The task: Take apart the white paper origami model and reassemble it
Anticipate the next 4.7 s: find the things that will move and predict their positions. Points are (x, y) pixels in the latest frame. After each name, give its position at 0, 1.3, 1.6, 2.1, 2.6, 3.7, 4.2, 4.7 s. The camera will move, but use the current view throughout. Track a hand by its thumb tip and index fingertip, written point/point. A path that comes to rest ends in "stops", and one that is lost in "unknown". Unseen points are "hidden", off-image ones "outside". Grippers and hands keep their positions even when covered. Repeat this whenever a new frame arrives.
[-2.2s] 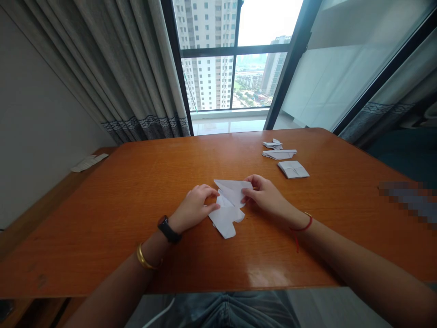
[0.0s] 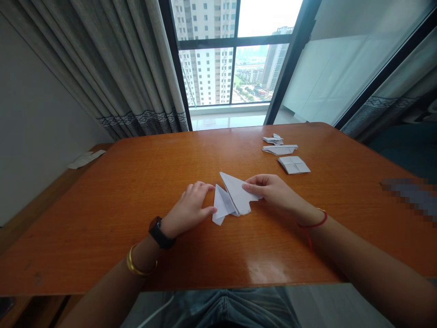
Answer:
white folded paper airplane: (238, 192) (234, 188) (234, 187) (232, 202) (232, 186) (241, 200) (284, 193) (319, 187)
left hand: (217, 207)/(217, 191) (220, 195)/(219, 196) (223, 198)/(224, 196) (229, 200)/(228, 201) (225, 194)/(226, 192) (229, 204)/(226, 214) (229, 203)/(230, 201) (224, 198)/(225, 196)
right hand: (243, 185)/(244, 191) (234, 194)/(237, 184) (237, 191)/(239, 183) (233, 208)/(228, 190) (239, 189)/(240, 170) (240, 190)/(239, 199) unknown

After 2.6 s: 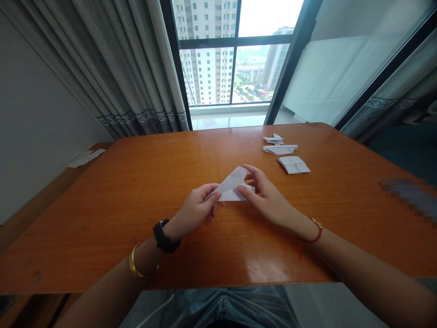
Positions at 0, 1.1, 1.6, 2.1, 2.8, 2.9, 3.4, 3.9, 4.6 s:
white folded paper airplane: (232, 186) (241, 200) (283, 193) (319, 187) stops
left hand: (225, 193)/(226, 192) (229, 204)/(226, 213) (229, 203)/(230, 200) (224, 197)/(225, 196) (213, 195)/(204, 207) (214, 197)/(203, 209) (215, 199)/(207, 210) stops
right hand: (239, 189)/(239, 169) (239, 189)/(238, 199) unknown

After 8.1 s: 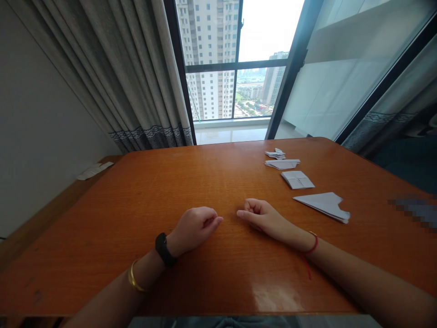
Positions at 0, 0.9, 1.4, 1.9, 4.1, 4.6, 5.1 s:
square folded white paper: (298, 179) (298, 179) (298, 179) (298, 179) (296, 180) (256, 183) (268, 186)
long narrow white origami piece: (283, 164) (283, 164) (283, 164) (283, 164) (283, 164) (283, 164) (274, 164)
right hand: (237, 213)/(251, 218) (237, 214)/(251, 218) (235, 214)/(251, 218) (236, 214)/(251, 219) (297, 172)/(307, 173) (257, 181)/(263, 184) (266, 158)/(276, 153)

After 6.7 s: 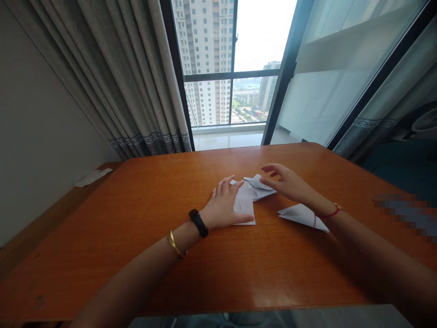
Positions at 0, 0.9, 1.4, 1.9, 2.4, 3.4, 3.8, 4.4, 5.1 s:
white folded paper airplane: (302, 216) (272, 197) (258, 188) (272, 177) (246, 188) hidden hidden hidden hidden
long narrow white origami piece: (259, 185) (249, 195) (240, 191) (245, 193) (231, 193) (204, 192) (181, 188) (142, 182) (142, 182)
left hand: (252, 219)/(244, 184) (256, 213)/(246, 177) (249, 204)/(226, 169) (254, 213)/(238, 174) (260, 218)/(253, 185) (227, 199)/(219, 183) unknown

